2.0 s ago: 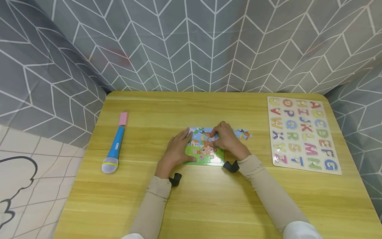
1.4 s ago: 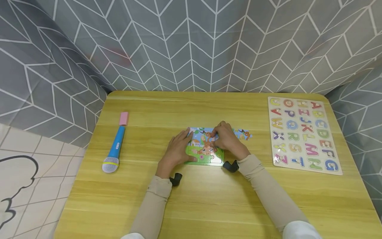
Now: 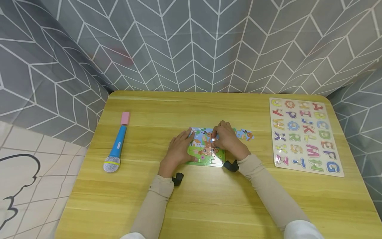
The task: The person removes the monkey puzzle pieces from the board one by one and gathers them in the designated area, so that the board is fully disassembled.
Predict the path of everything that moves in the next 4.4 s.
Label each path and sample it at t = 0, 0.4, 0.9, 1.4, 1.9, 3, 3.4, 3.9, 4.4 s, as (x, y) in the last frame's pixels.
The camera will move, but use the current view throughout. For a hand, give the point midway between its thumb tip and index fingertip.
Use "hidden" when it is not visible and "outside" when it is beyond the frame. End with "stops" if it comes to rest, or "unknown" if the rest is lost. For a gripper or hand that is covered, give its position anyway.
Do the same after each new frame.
puzzle piece with sky and branch: (215, 134) (215, 133) (217, 135) (217, 135) (219, 139) (245, 133) (260, 135) stops
right hand: (211, 143) (210, 138) (211, 135) (212, 137) (213, 144) (241, 128) (258, 131) stops

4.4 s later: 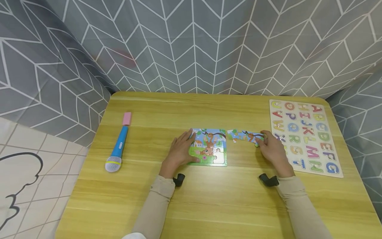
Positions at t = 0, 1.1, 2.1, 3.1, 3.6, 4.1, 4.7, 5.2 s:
right hand: (259, 135) (262, 135) (253, 135) (208, 149) stops

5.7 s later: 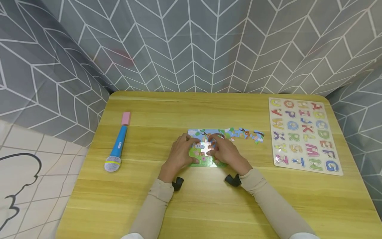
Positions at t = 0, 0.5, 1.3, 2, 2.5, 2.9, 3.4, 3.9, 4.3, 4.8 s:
puzzle piece with house: (197, 146) (197, 146) (197, 146) (197, 146) (197, 146) (197, 147) (197, 147) (202, 146) (214, 144) (227, 145)
right hand: (206, 148) (205, 146) (204, 152) (201, 150) (201, 149) (200, 151) (199, 152) (206, 148) (218, 147) (231, 146)

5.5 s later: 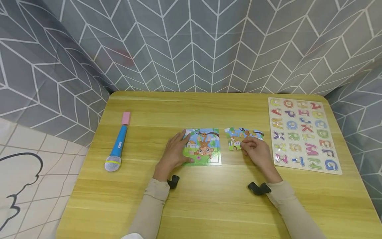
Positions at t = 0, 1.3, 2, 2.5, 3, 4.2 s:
right hand: (241, 144) (239, 147) (239, 146) (228, 147) (214, 150) (211, 150)

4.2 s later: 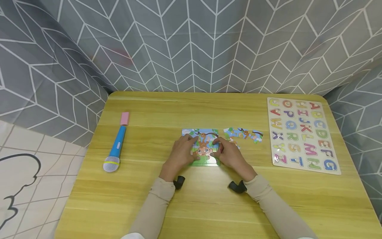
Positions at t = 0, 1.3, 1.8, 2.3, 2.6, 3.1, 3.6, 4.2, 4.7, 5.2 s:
left hand: (197, 148) (200, 149) (200, 148) (200, 148) (200, 149) (191, 148) stops
right hand: (210, 150) (210, 151) (210, 151) (210, 151) (210, 151) (210, 151) (210, 151) (203, 149) (199, 148) (199, 148)

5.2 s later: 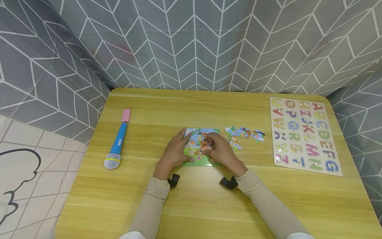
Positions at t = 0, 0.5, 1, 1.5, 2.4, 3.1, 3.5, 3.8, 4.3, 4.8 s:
puzzle piece with monkey face: (206, 147) (208, 145) (207, 148) (216, 148) (248, 150) (248, 149) (249, 148) (247, 147) stops
right hand: (201, 147) (201, 146) (201, 145) (217, 142) (250, 146) (251, 144) (252, 143) (250, 142) stops

